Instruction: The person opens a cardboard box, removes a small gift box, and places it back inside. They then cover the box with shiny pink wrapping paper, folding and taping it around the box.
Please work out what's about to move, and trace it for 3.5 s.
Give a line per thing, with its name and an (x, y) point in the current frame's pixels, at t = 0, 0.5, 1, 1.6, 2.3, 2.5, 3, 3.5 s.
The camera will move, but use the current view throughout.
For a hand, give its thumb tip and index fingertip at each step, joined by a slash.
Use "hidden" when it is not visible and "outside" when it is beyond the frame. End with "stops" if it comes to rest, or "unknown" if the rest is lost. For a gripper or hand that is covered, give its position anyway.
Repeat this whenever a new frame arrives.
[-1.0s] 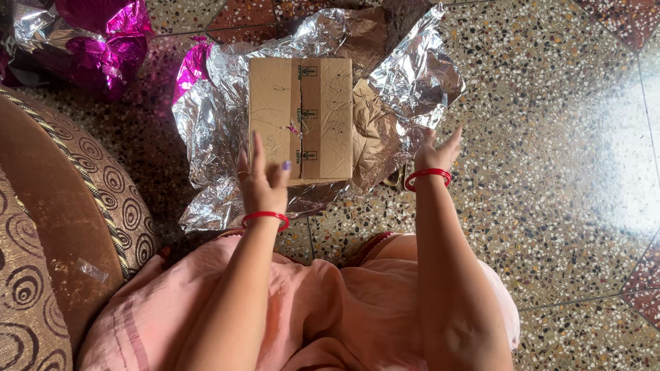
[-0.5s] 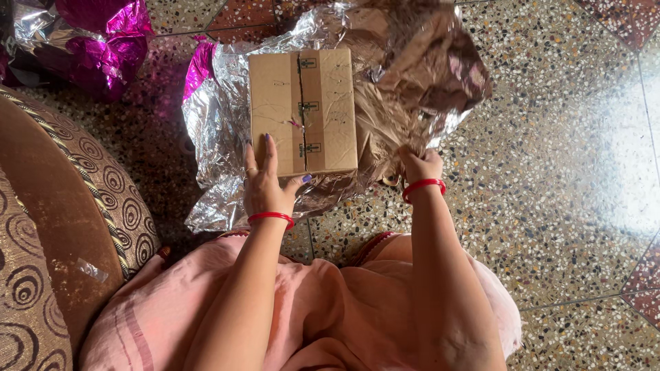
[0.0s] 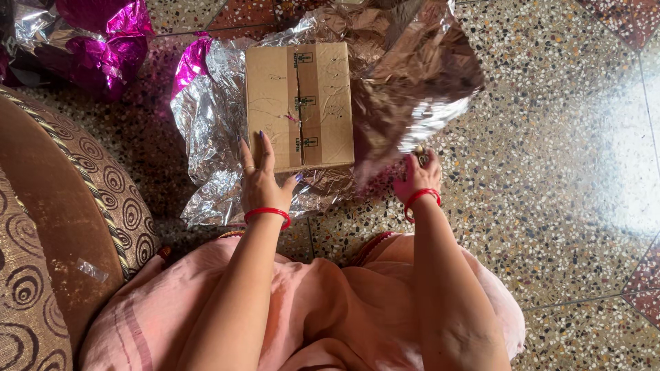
pink and silver foil wrapping sheet: (345, 108) (285, 114) (285, 114) (285, 114) (340, 112) stops
metal scissors with brass handles: (421, 158) (404, 149) (417, 115) (209, 119) (433, 122) (428, 124) stops
left hand: (294, 180)/(259, 131) (307, 175)/(273, 134) (314, 174)/(287, 138) (300, 174)/(289, 154) (297, 166)/(294, 138) (296, 166)/(293, 139) (245, 168)/(234, 158) (262, 154)/(242, 147)
right hand: (398, 180)/(408, 156) (401, 159)/(409, 166) (417, 122)/(411, 125) (226, 123)/(222, 128) (431, 134)/(430, 132) (424, 140)/(431, 135) (399, 142)/(407, 124) (411, 156)/(410, 132)

